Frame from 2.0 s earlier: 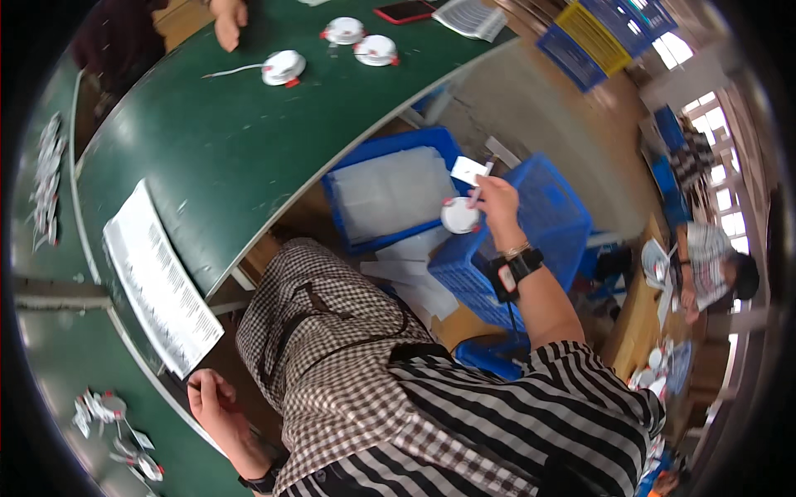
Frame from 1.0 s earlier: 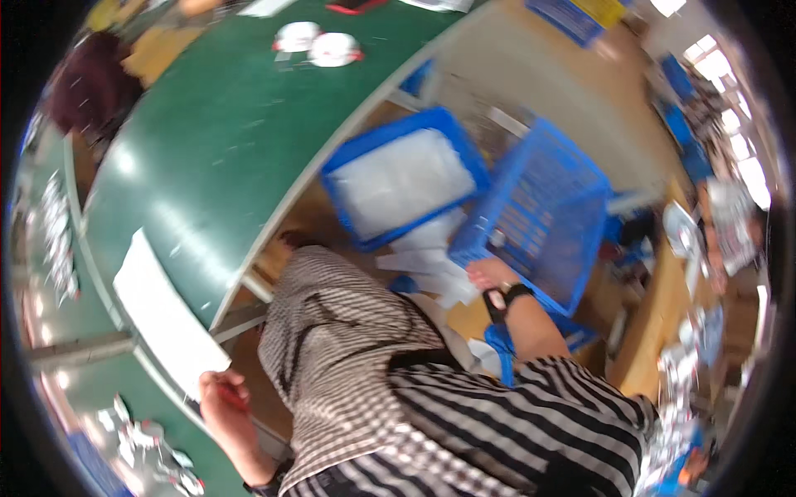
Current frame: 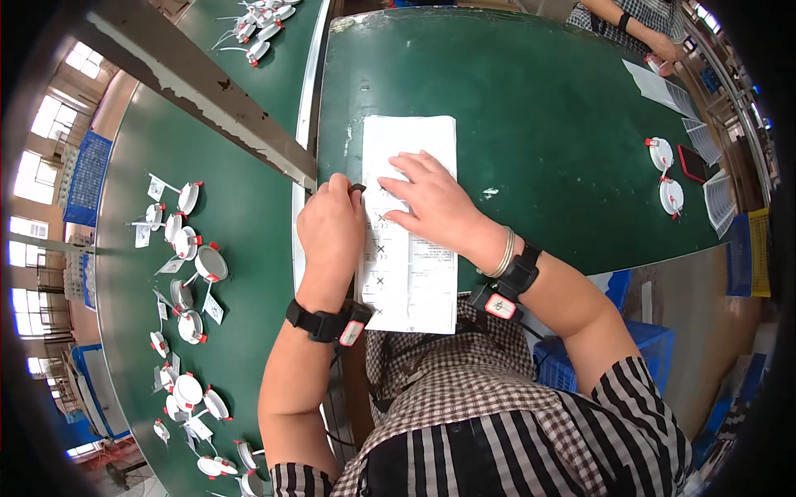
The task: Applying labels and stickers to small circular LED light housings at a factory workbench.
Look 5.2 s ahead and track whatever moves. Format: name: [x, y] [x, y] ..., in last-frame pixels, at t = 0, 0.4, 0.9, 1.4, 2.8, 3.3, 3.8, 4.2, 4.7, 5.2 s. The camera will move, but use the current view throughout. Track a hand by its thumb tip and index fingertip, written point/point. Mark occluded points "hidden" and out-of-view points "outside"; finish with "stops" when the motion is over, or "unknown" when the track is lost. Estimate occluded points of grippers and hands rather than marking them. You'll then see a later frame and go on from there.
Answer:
white round LED downlight with red clips: [672, 196] [672, 196] [672, 196] [672, 196] [672, 196] [670, 195] [624, 259] [473, 378] [468, 395] [464, 377]
silver printed label sticker: [407, 188] [407, 188] [461, 288] [434, 302] [446, 327] [443, 336] [461, 378] [479, 344] [483, 307] [471, 385]
small red-handled cutter: [357, 188] [358, 185] hidden hidden [393, 344] [371, 377] [407, 384] [438, 339] [418, 348] [404, 350]
left hand: [356, 192]/[345, 194] [362, 188]/[347, 191] [438, 315]/[426, 313] [408, 315]/[391, 322] [408, 328]/[407, 332] [391, 361]/[387, 364] [429, 375]/[427, 374] [457, 338]/[450, 334] [433, 323]/[430, 321] [450, 436]/[451, 441]
right hand: [391, 215]/[388, 182] [393, 208]/[388, 178] [390, 152]/[398, 165] [461, 311]/[467, 304] [526, 307]/[521, 298] [675, 210]/[679, 190] [639, 221]/[640, 223] [461, 346]/[467, 338] [457, 359]/[447, 354] [459, 333]/[450, 317]

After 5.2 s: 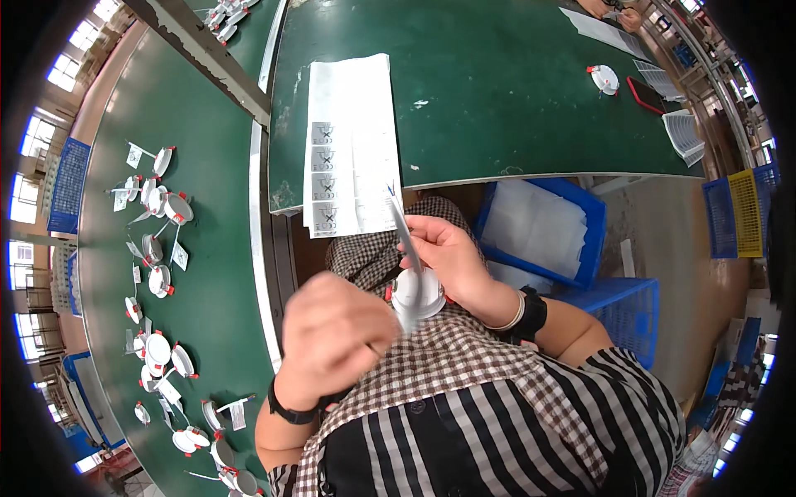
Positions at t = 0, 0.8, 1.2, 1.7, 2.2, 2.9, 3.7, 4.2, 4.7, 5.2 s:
white round LED downlight with red clips: [418, 293] [409, 297] [405, 296] [403, 297] [404, 298] [402, 290] stops
silver printed label sticker: [412, 273] [395, 231] [393, 226] [393, 230] [394, 231] [391, 231] [388, 245] [446, 273] [397, 237] [392, 232]
small red-handled cutter: [343, 248] [326, 258] [326, 258] [329, 262] [331, 261] [333, 260] hidden hidden [327, 281] [326, 257]
left hand: [389, 327]/[387, 327] [346, 245]/[347, 249] stops
right hand: [404, 240]/[396, 227] [402, 251]/[392, 237] [403, 245]/[391, 238] [404, 242]/[392, 245] [404, 229]/[393, 237] [410, 232]/[402, 220] [400, 247]/[398, 209] [403, 244]/[395, 234] [405, 242]/[397, 231] [398, 242]/[391, 234]

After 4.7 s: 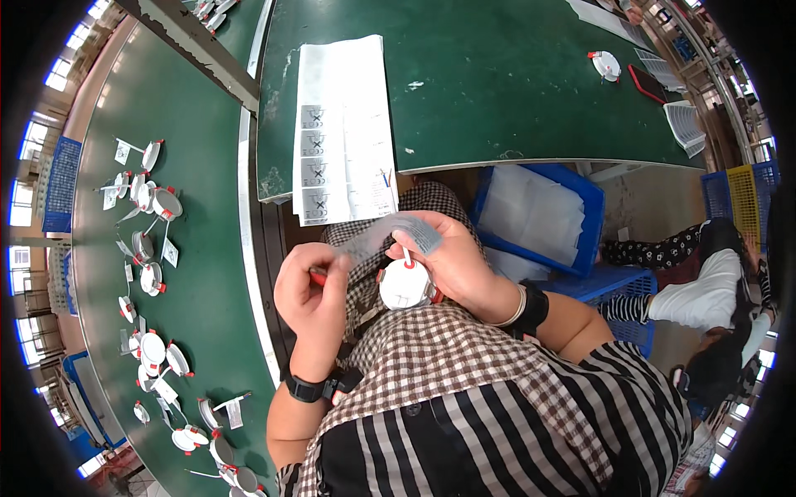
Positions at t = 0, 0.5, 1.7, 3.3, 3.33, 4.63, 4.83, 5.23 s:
silver printed label sticker: [392, 229] [386, 223] [391, 222] [387, 215] [387, 215] [394, 214] [398, 209] [391, 223]
small red-handled cutter: [318, 277] [317, 250] [324, 255] [318, 245] [318, 245] [333, 248] [338, 245] [342, 248]
left hand: [342, 254]/[334, 258] [335, 235]/[327, 234] [343, 238]/[342, 241] [338, 226]/[338, 233] [338, 226]/[339, 233] [358, 231]/[354, 237] [361, 229]/[357, 233] [368, 235]/[362, 237]
right hand: [401, 233]/[392, 221] [394, 233]/[386, 225] [399, 241]/[386, 237] [396, 218]/[387, 230] [396, 218]/[387, 230] [410, 230]/[436, 178] [409, 234]/[413, 209] [406, 237]/[411, 218]

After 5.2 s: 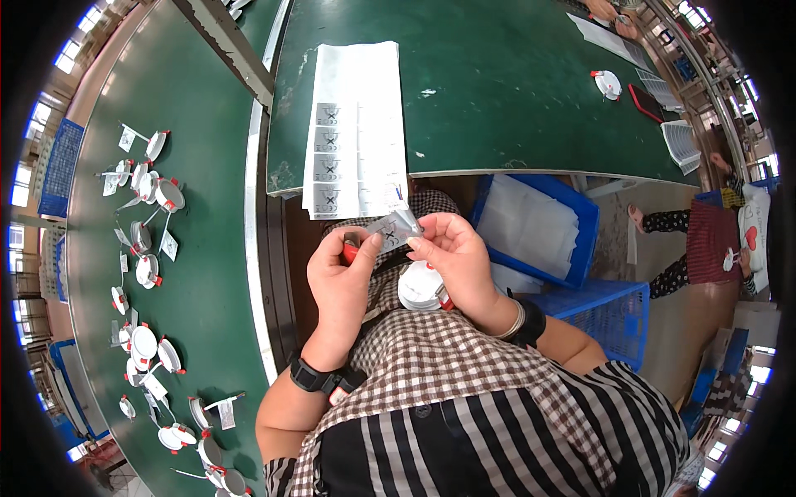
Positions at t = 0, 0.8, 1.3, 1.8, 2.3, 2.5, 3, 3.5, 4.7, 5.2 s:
silver printed label sticker: [399, 227] [424, 227] [422, 227] [412, 223] [499, 285] [418, 236] [386, 226] [446, 234] [401, 221] [394, 214]
small red-handled cutter: [350, 250] [373, 251] [373, 242] [364, 246] [353, 249] [348, 251] [345, 242] [342, 232] [332, 255] [330, 252]
left hand: [377, 238]/[370, 240] [398, 240]/[389, 232] [399, 235]/[388, 228] [402, 253]/[403, 244] [446, 324]/[453, 311] [385, 243]/[377, 239] [334, 230]/[330, 232] [381, 229]/[372, 220] [351, 232]/[350, 235] [348, 227]/[347, 231]
right hand: [413, 241]/[418, 223] [434, 237]/[422, 222] [436, 230]/[421, 230] [428, 235]/[429, 199] [425, 234]/[419, 211] [428, 241]/[417, 219] [419, 253]/[408, 228] [404, 226]/[385, 218] [404, 244]/[392, 240] [404, 236]/[389, 232]

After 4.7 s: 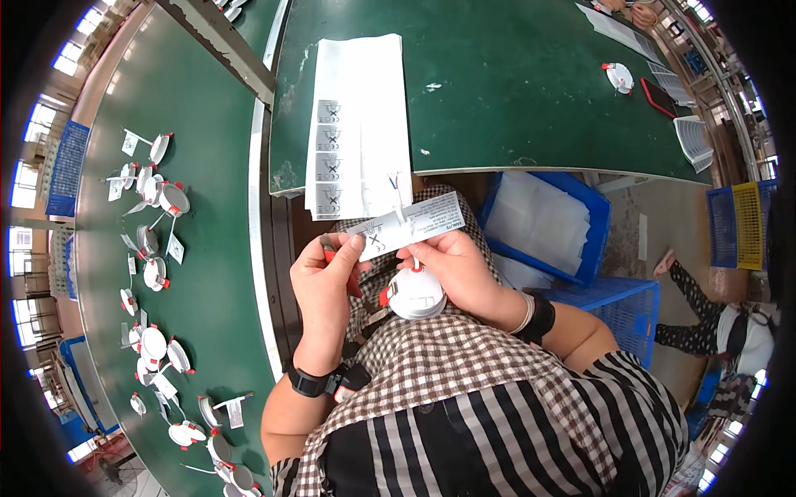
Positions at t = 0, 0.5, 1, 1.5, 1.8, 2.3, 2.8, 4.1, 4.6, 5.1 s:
white round LED downlight with red clips: [417, 293] [414, 291] [414, 291] [409, 292] [413, 281] [413, 270] [408, 271] [431, 276] [427, 278] [424, 281]
silver printed label sticker: [405, 225] [399, 218] [400, 217] [397, 215] [387, 217] [394, 210] [394, 210] [461, 240] [417, 208] [418, 210]
small red-handled cutter: [336, 261] [334, 258] [328, 251] [328, 252] [333, 249] [351, 245] [349, 243] [371, 262] [339, 248] [345, 242]
left hand: [355, 237]/[354, 240] [351, 233]/[350, 236] [350, 232]/[350, 234] [353, 230]/[349, 233] [358, 226]/[353, 228] [376, 228]/[363, 219] [379, 226]/[333, 184] [415, 255]/[407, 248] [365, 223]/[360, 226] [372, 223]/[367, 228]
right hand: [409, 248]/[397, 244] [408, 241]/[393, 236] [410, 234]/[394, 240] [411, 211]/[396, 233] [416, 214]/[408, 196] [414, 216]/[402, 207] [413, 212]/[400, 213] [430, 228]/[424, 209] [424, 229]/[416, 220] [420, 232]/[410, 229]

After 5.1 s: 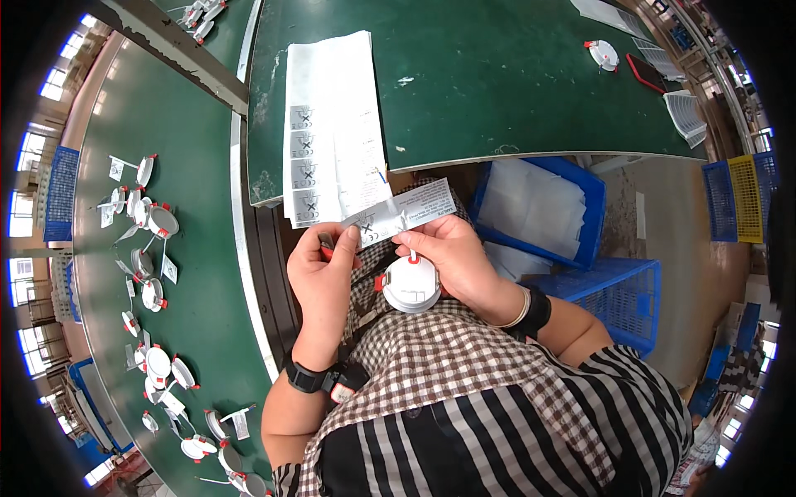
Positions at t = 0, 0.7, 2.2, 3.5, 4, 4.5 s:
white round LED downlight with red clips: [410, 285] [409, 282] [417, 254] [415, 257] [412, 283] [410, 281]
silver printed label sticker: [399, 212] [394, 210] [396, 197] [391, 215] [412, 222] [400, 211]
small red-handled cutter: [327, 251] hidden [340, 238] hidden [337, 259] [326, 250]
right hand: [402, 234]/[393, 232] [404, 223]/[395, 232] [422, 206]/[424, 193] [410, 224]/[414, 180] [408, 237]/[403, 217] [402, 237]/[392, 222]

